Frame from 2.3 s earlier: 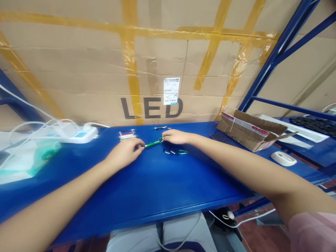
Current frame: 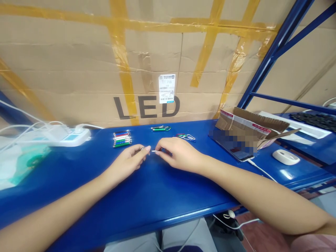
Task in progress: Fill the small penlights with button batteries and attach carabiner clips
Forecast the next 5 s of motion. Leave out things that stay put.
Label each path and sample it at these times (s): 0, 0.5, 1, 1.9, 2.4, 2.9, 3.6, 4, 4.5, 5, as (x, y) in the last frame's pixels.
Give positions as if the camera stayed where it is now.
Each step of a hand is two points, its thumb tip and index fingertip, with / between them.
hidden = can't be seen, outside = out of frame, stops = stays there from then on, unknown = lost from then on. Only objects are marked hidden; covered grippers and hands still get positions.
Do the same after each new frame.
black penlight: (141, 150) (140, 152) (142, 154) (143, 155) (150, 160) (148, 153) (144, 142) (156, 138) (155, 131) (156, 133)
black carabiner: (156, 150) (155, 152) (155, 156) (155, 152) (153, 151) (155, 149) (155, 137) (164, 134) stops
left hand: (152, 146)/(147, 156) (152, 152)/(144, 159) (153, 153)/(145, 162) (155, 153)/(147, 162) (160, 161)/(154, 173) (157, 153)/(153, 161) (140, 144)/(139, 138) (139, 144)/(139, 139) (129, 145)/(131, 143) (123, 146)/(122, 144)
right hand: (157, 152)/(157, 154) (154, 157)/(154, 152) (155, 161)/(161, 159) (156, 156)/(160, 156) (154, 153)/(159, 154) (155, 151)/(160, 153) (159, 132)/(162, 138) (168, 134)/(168, 132) (159, 133)/(156, 130) (163, 154)/(159, 149)

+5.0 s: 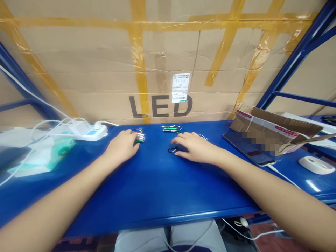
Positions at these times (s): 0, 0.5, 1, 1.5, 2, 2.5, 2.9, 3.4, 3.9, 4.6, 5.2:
green penlight: (139, 141) (159, 145) (159, 149) (160, 151) (161, 152) (168, 154) (170, 151) (161, 148) (164, 143) (166, 138) (171, 135)
green carabiner: (192, 152) (191, 151) (171, 154) (169, 159) (169, 160) (170, 148) (171, 146) (172, 145) (176, 143) hidden hidden
left hand: (138, 142)/(137, 141) (161, 147)/(159, 147) (171, 150)/(165, 155) (170, 152)/(163, 163) (171, 152)/(165, 166) (175, 155)/(169, 166) (174, 152)/(172, 163) (169, 149)/(167, 149) (160, 147)/(158, 140) (139, 142)/(137, 139) (138, 141)/(137, 138)
right hand: (177, 152)/(173, 147) (193, 155)/(193, 153) (170, 155)/(169, 153) (168, 164)/(173, 163) (171, 164)/(174, 165) (172, 150)/(176, 153) (173, 150)/(175, 150) (172, 148)/(177, 152) (177, 144)/(182, 148) (169, 152)/(167, 139) (173, 150)/(173, 146)

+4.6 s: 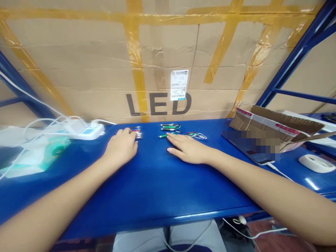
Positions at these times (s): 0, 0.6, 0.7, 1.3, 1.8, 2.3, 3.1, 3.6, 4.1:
blue penlight: (136, 139) (137, 139) (138, 140) (147, 146) (154, 148) (156, 151) (152, 150) (153, 151) (159, 150)
blue carabiner: hidden hidden hidden hidden hidden (188, 147) (168, 153) (167, 156) (169, 152)
green carabiner: hidden hidden hidden (190, 142) (172, 149) stops
red carabiner: hidden hidden hidden (183, 141) (170, 146) stops
blue carabiner: hidden hidden hidden (178, 143) (164, 151) stops
left hand: (136, 140)/(134, 137) (135, 139)/(134, 137) (135, 140)/(134, 138) (148, 146)/(146, 145) (157, 148)/(155, 147) (164, 151)/(160, 157) (167, 151)/(164, 161) (166, 150)/(161, 161) (167, 148)/(167, 159)
right hand: (167, 151)/(165, 137) (171, 149)/(171, 145) (178, 141)/(178, 139) (186, 145)/(185, 144) (187, 153)/(191, 150) (190, 149)/(191, 150) (169, 157)/(167, 154) (169, 160)/(173, 158) (170, 152)/(175, 152)

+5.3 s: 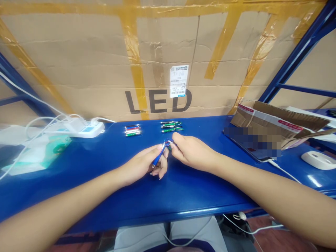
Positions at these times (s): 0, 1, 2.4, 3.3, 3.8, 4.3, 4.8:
blue penlight: (158, 157) (159, 148) (167, 134) stops
blue carabiner: (168, 143) (169, 142) hidden hidden hidden (182, 135) (182, 135)
green penlight: (133, 134) (133, 134) hidden (152, 135) (153, 145) (155, 147) (156, 149)
left hand: (165, 143)/(167, 159) (162, 140)/(162, 151) (135, 136)/(133, 134) (153, 136)/(152, 138) (165, 146)/(165, 145) (167, 146)/(163, 157) (168, 149)/(166, 159)
right hand: (169, 145)/(174, 148) (170, 146)/(177, 149) (178, 145)/(180, 144) (173, 143)/(174, 144) (169, 142)/(171, 145) (169, 156)/(173, 154) (169, 151)/(173, 151)

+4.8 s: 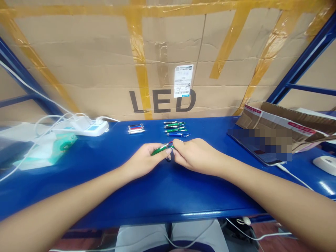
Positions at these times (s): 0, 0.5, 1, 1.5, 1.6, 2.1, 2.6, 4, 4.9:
green penlight: (160, 149) (165, 150) (165, 149) (162, 147) (162, 146) (173, 135) (175, 138) (172, 133) (172, 133)
green carabiner: (172, 148) (171, 141) (171, 141) (171, 140) (171, 140) (182, 129) (185, 136) hidden hidden
silver penlight: (136, 132) (136, 132) (136, 132) (136, 132) (136, 132) hidden hidden (155, 139) (158, 143)
silver carabiner: hidden hidden hidden hidden hidden (183, 143) (183, 143) (178, 138) (168, 148)
left hand: (172, 150)/(169, 159) (176, 151)/(171, 161) (176, 149)/(170, 156) (171, 147)/(163, 155) (170, 146)/(163, 153) (153, 136)/(153, 133) (142, 137)/(141, 133) (155, 140)/(156, 141) (169, 145)/(163, 154)
right hand: (172, 152)/(177, 151) (174, 144)/(178, 144) (173, 145)/(177, 144) (172, 144)/(175, 148) (173, 142)/(176, 148) (183, 129)/(189, 133) (186, 135)/(185, 134) (182, 139)/(183, 141) (170, 151)/(173, 153)

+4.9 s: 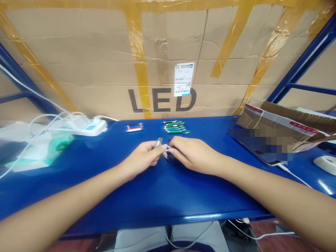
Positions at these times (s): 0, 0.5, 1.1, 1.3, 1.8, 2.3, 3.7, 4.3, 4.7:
silver penlight: (158, 143) (161, 147) (169, 151) (169, 151) (169, 152) (165, 145) (173, 133) stops
silver carabiner: (168, 148) (170, 152) (172, 142) (172, 142) (170, 143) (174, 140) hidden hidden hidden
silver penlight: (135, 130) (135, 130) (135, 130) (135, 130) (135, 130) (135, 130) hidden (145, 135) (159, 142)
silver carabiner: hidden hidden hidden hidden hidden hidden hidden (184, 144) (175, 143)
left hand: (169, 145)/(163, 154) (173, 149)/(166, 159) (174, 154)/(173, 162) (176, 153)/(174, 163) (177, 154)/(174, 165) (172, 145)/(171, 152) (143, 133)/(139, 128) (148, 135)/(147, 136) (169, 141)/(163, 147)
right hand: (170, 151)/(173, 154) (170, 157)/(173, 158) (175, 144)/(178, 149) (174, 144)/(178, 148) (173, 148)/(175, 151) (175, 143)/(180, 147) (174, 146)/(170, 135) (185, 145)/(189, 147) (173, 145)/(175, 147)

